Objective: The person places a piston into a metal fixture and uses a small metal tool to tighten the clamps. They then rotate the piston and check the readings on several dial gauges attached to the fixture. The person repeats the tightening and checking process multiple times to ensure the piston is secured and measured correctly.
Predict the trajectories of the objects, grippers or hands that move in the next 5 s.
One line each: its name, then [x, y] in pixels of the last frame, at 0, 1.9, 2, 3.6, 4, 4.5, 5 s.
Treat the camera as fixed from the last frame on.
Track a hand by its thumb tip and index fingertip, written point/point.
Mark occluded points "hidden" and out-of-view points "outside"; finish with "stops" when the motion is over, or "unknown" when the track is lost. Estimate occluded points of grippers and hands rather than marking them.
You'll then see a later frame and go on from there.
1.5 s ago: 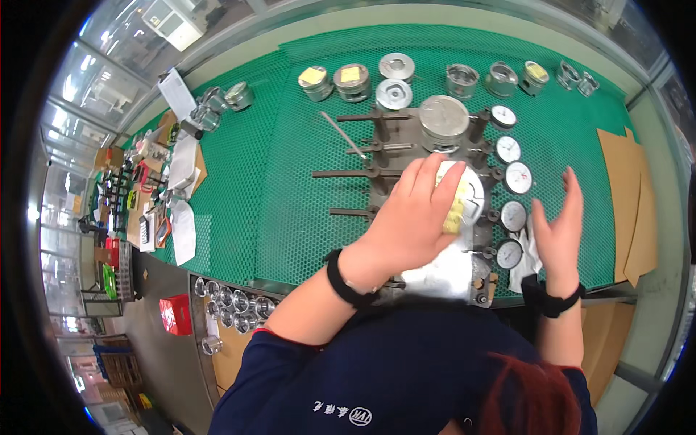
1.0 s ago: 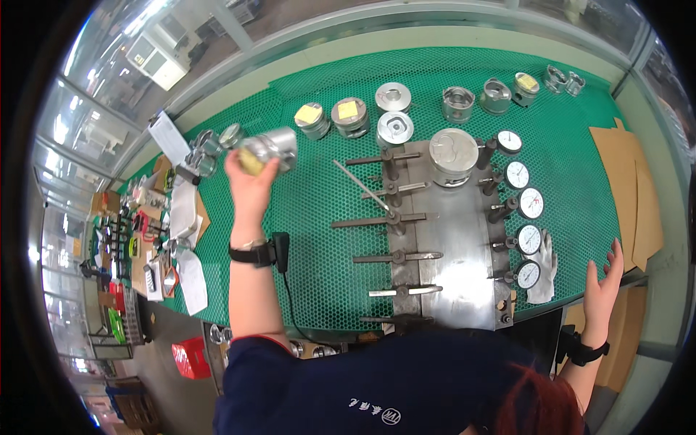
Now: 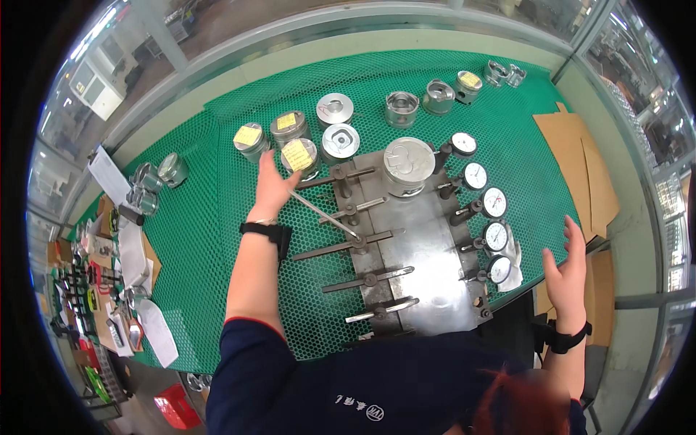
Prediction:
large silver piston: [408, 165] [582, 279] [579, 276] [569, 284] [561, 285] [554, 287] [553, 287]
right hand: [549, 253]/[567, 219] [566, 328]/[617, 240] [565, 326]/[612, 236] [604, 300]/[562, 229] [594, 298]/[555, 229] [589, 300]/[544, 232] [589, 295]/[540, 232]

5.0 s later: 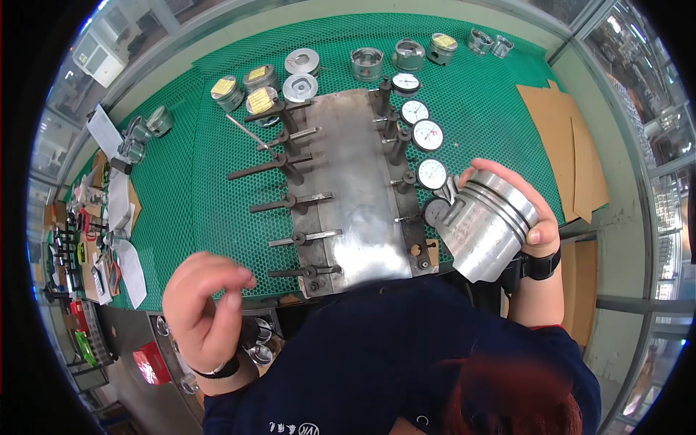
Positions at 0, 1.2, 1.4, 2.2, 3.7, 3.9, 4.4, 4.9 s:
large silver piston: [487, 226] [356, 142] [345, 156] [347, 127] [351, 122] stops
metal hex key: [248, 132] hidden hidden hidden [279, 130] [256, 143] [213, 170] [234, 163]
left hand: [241, 290]/[242, 268] [283, 124]/[288, 125] [279, 126]/[284, 128] [282, 128]/[287, 129] [275, 133]/[262, 143] [245, 116]/[238, 129] [196, 168]/[196, 163] [213, 161]/[218, 157]
right hand: [533, 237]/[471, 159] [351, 106]/[347, 84] [355, 176]/[332, 114] [365, 146]/[342, 98] [513, 210]/[528, 172] [500, 208]/[510, 183] [483, 217]/[498, 201] [484, 220]/[498, 203]

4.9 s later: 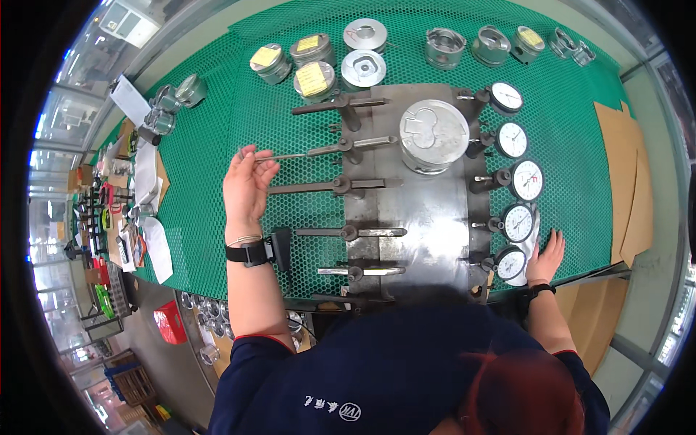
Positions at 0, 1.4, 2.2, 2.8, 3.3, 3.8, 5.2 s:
metal hex key: [275, 158] [278, 155] [279, 156] [240, 176] [340, 136] [321, 132] hidden
left hand: [249, 152]/[255, 147] [252, 154]/[254, 151] [251, 157]/[254, 153] [220, 147]/[228, 140] [334, 131]/[334, 136] [312, 134]/[327, 112] [386, 98]/[372, 57]

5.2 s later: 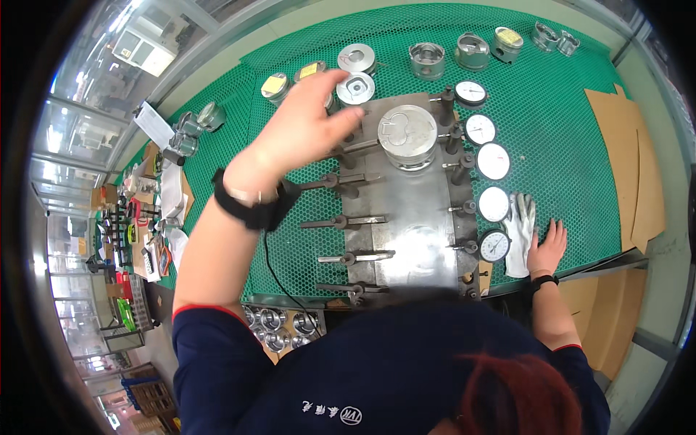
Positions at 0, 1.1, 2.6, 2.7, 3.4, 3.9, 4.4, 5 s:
metal hex key: hidden [306, 131] [306, 145] [305, 146] [316, 117] [449, 107] [448, 105] [450, 116]
left hand: [357, 111]/[346, 80] [418, 168]/[403, 114] [290, 148]/[293, 133] [292, 152]/[291, 143] [302, 143]/[312, 131] [423, 141]/[438, 118] [424, 139]/[438, 117] [421, 146]/[436, 122]
right hand: [537, 234]/[555, 220] [532, 236]/[552, 221] [543, 222]/[555, 200] stops

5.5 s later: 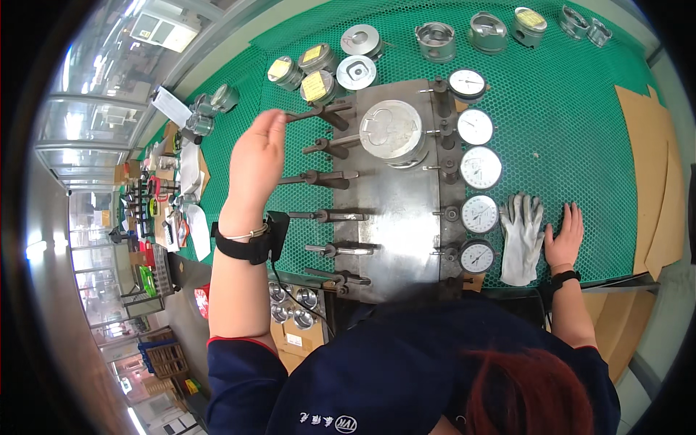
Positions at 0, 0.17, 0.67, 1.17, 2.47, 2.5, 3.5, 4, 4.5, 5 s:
large silver piston: [391, 133] [391, 133] [391, 133] [391, 133] [395, 147] [395, 147] hidden hidden hidden [398, 131]
metal hex key: [339, 126] [311, 133] [317, 141] [292, 150] [283, 148] stops
left hand: [285, 120]/[283, 114] [302, 130]/[303, 132] [312, 136]/[315, 139] [277, 154]/[281, 136] [410, 171]/[387, 112] [409, 171]/[387, 112] unknown

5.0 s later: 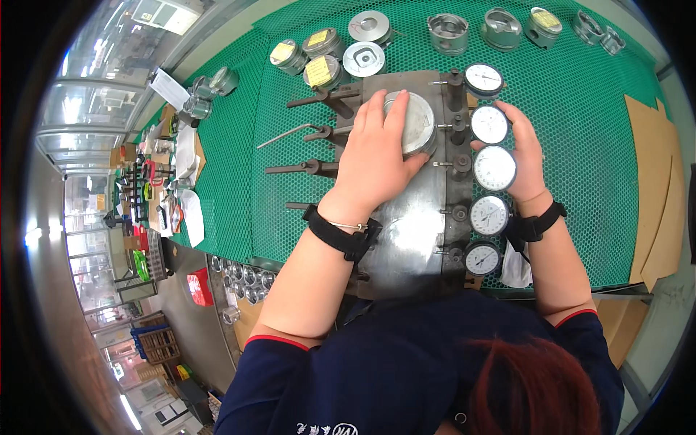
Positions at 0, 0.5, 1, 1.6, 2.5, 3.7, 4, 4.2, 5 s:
large silver piston: [409, 123] [410, 120] [410, 121] [410, 121] hidden [408, 87] [409, 88] [407, 89] [398, 89]
right hand: [473, 146]/[498, 103] [473, 146]/[496, 105] [472, 146]/[496, 106] [471, 146]/[496, 105] [474, 144]/[494, 105] [553, 224]/[569, 208] [554, 224]/[569, 208] [553, 224]/[569, 207] [561, 228]/[575, 210]

